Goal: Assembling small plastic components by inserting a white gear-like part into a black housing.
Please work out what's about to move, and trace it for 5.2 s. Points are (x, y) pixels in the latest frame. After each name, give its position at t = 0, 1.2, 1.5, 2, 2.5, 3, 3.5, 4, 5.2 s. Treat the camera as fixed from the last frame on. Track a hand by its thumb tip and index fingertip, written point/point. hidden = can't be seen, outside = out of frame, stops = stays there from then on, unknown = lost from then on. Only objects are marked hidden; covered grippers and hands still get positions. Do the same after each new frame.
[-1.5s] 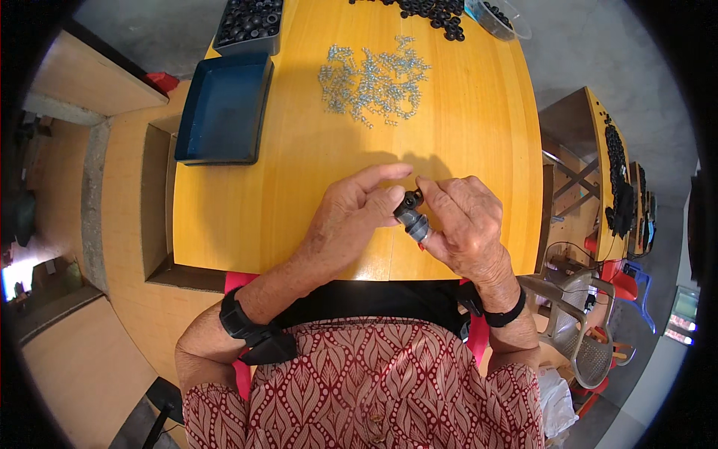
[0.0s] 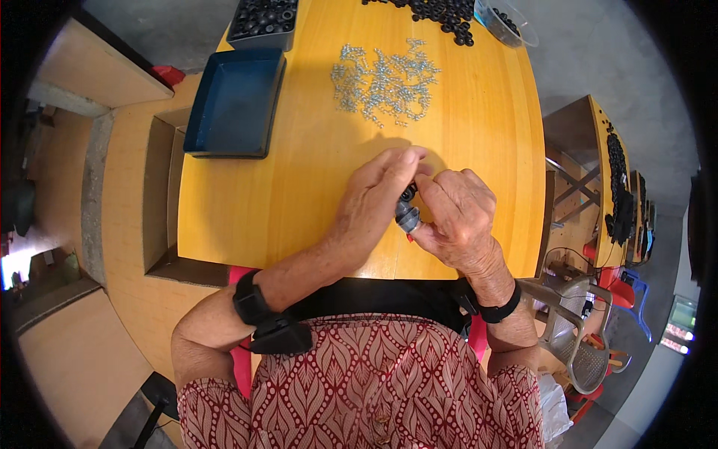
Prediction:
assembled black plastic toggle: (408, 192) (426, 177) (337, 145) hidden hidden hidden hidden hidden hidden
round black plastic housing: hidden hidden hidden hidden hidden hidden hidden (422, 86) (410, 129)
left hand: (406, 154)/(423, 158) (411, 176)/(419, 156) (327, 155)/(330, 129) (159, 170)/(160, 154) (376, 147)/(390, 145) (382, 139)/(394, 139) (382, 138)/(393, 138) (396, 88)/(404, 83) (399, 123)/(407, 119)
right hand: (411, 208)/(422, 186) (431, 192)/(445, 180) (412, 188)/(413, 148) (449, 163)/(437, 125) (489, 61)/(486, 48) (466, 34)/(463, 27) (461, 34)/(460, 26) (439, 100)/(432, 68) (423, 145)/(422, 120)

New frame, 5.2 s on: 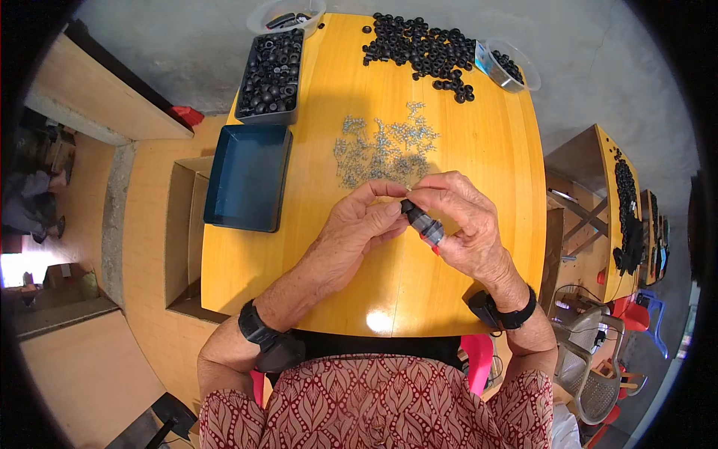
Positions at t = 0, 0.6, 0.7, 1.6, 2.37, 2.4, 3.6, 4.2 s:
round black plastic housing: (406, 207) (400, 205) (398, 206) (394, 206) (392, 203) (393, 204) hidden (383, 196)
small silver metal spring: hidden hidden hidden hidden (442, 202) (442, 202) (480, 204) (444, 204)
right hand: (418, 220)/(417, 198) (426, 208)/(423, 189) (446, 174)/(444, 155) (389, 122)/(395, 118) (462, 217)/(460, 200) (463, 216)/(461, 198) (467, 236)/(471, 209) (457, 222)/(450, 202)

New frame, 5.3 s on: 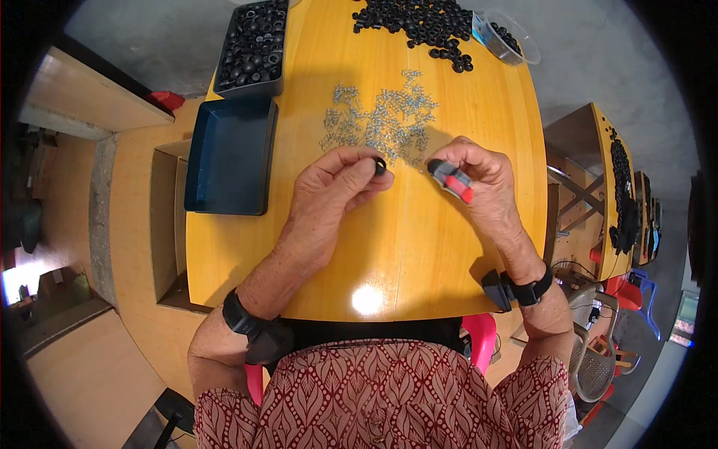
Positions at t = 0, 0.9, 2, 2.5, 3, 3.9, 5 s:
round black plastic housing: (379, 166) (421, 219) (388, 205) (387, 206) (401, 187) (437, 224) (436, 229)
small silver metal spring: (424, 167) (430, 216) (391, 207) (389, 208) (404, 185) (440, 220) (439, 225)
small black plastic plunger: hidden hidden hidden hidden (430, 195) (447, 241) (443, 246)
left hand: (364, 163)/(376, 157) (415, 230)/(420, 208) (382, 210)/(388, 195) (381, 212)/(388, 198) (393, 195)/(400, 176) (431, 235)/(433, 214) (429, 241)/(431, 217)
right hand: (431, 175)/(430, 163) (438, 234)/(440, 219) (432, 50)/(422, 38) (430, 55)/(421, 42) (429, 208)/(435, 185) (442, 253)/(456, 240) (445, 261)/(454, 247)

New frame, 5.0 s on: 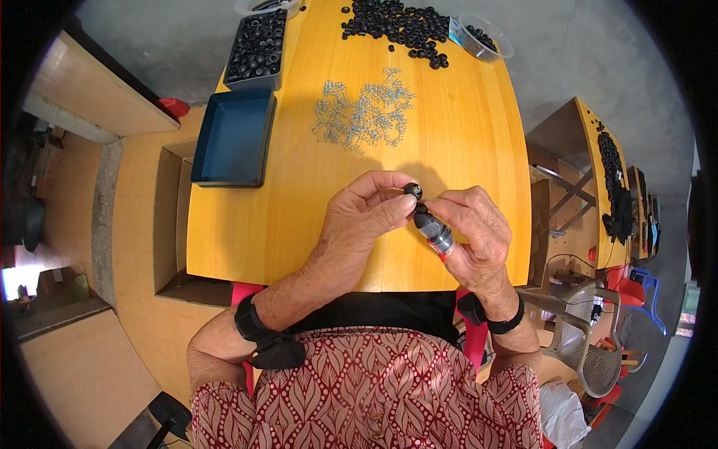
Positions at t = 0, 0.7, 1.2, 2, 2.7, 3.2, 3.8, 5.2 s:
round black plastic housing: (413, 192) (407, 190) (406, 191) (417, 203) (413, 205) stops
small silver metal spring: (416, 190) (411, 188) (409, 188) (422, 203) hidden hidden hidden hidden
small black plastic plunger: (421, 208) (415, 206) (415, 205) (437, 206) (419, 203) (419, 207) stops
left hand: (407, 202)/(408, 183) (402, 203)/(401, 180) (404, 203)/(403, 184) (410, 213)/(417, 196) (409, 216)/(415, 196) (410, 217)/(416, 203) (407, 215)/(414, 206) (406, 211)/(412, 205)
right hand: (425, 225)/(430, 206) (424, 219)/(428, 200) (425, 219)/(426, 198) (444, 219)/(447, 201) (440, 224)/(434, 200) (430, 228)/(426, 199) (428, 235)/(423, 202) (418, 227)/(423, 196)

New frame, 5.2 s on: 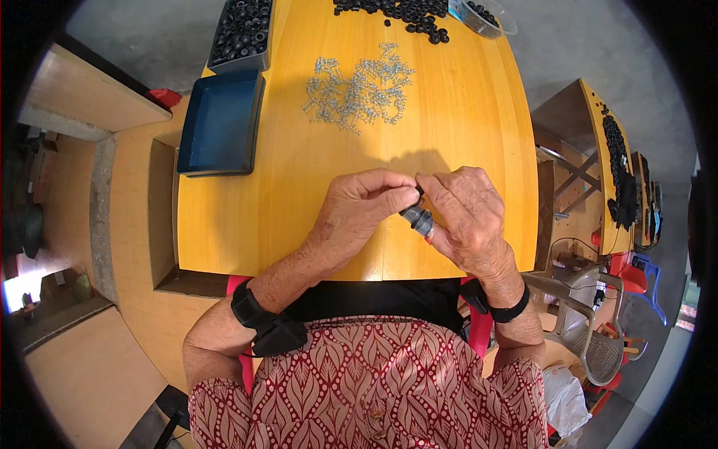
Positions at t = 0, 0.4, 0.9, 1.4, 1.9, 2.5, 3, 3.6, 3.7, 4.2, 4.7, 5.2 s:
round black plastic housing: (417, 193) (417, 195) (422, 197) (417, 206) (417, 207) (422, 211) (422, 210) (420, 213) (423, 212) (426, 210) (423, 206) (413, 205)
small black plastic plunger: (421, 191) (420, 191) (427, 191) (422, 203) (424, 205) (425, 208) hidden hidden hidden (436, 202) (431, 200) (425, 197)
left hand: (408, 193)/(414, 187) (412, 199)/(416, 193) (413, 200)/(418, 197) (410, 216)/(412, 206) (411, 218)/(411, 207) (409, 220)/(411, 211) (412, 209)/(411, 206) (409, 215)/(409, 212) (411, 210)/(412, 212) (415, 199)/(420, 209) (418, 209)/(422, 210) (413, 144)/(447, 152)
right hand: (421, 210)/(426, 177) (424, 212)/(430, 186) (427, 212)/(438, 197) (429, 223)/(435, 201) (442, 231)/(438, 205) (428, 229)/(433, 203) (430, 227)/(435, 206) (424, 229)/(432, 214) (423, 226)/(435, 211) (424, 216)/(441, 196) (418, 220)/(432, 194) (415, 211)/(431, 188)

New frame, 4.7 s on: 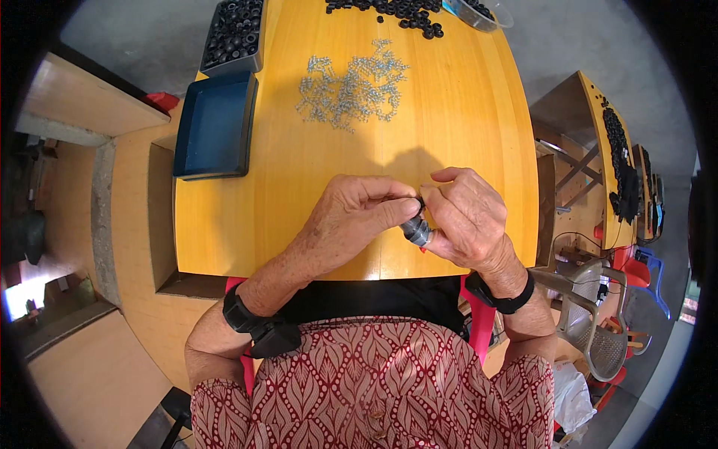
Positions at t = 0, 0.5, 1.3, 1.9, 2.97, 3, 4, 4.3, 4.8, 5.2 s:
round black plastic housing: (418, 204) (407, 203) (425, 185) (413, 194) (406, 182) (406, 183) (396, 176) (398, 178) (408, 187) (411, 192)
small black plastic plunger: (426, 197) (420, 195) (434, 182) (421, 187) (414, 197) (412, 198) (410, 190) (409, 191) (429, 189) (418, 190)
left hand: (413, 208)/(417, 209) (405, 141)/(442, 149) (419, 195)/(423, 175) (405, 199)/(413, 189) (403, 191)/(406, 175) (403, 192)/(405, 175) (397, 190)/(396, 171) (398, 190)/(397, 171) (403, 195)/(407, 181) (407, 203)/(412, 183)
right hand: (414, 219)/(427, 192) (410, 210)/(425, 185) (427, 193)/(445, 172) (432, 212)/(434, 171) (432, 210)/(427, 192) (430, 210)/(424, 193) (416, 207)/(416, 187) (416, 207)/(415, 188) (439, 205)/(439, 184) (434, 205)/(431, 183)

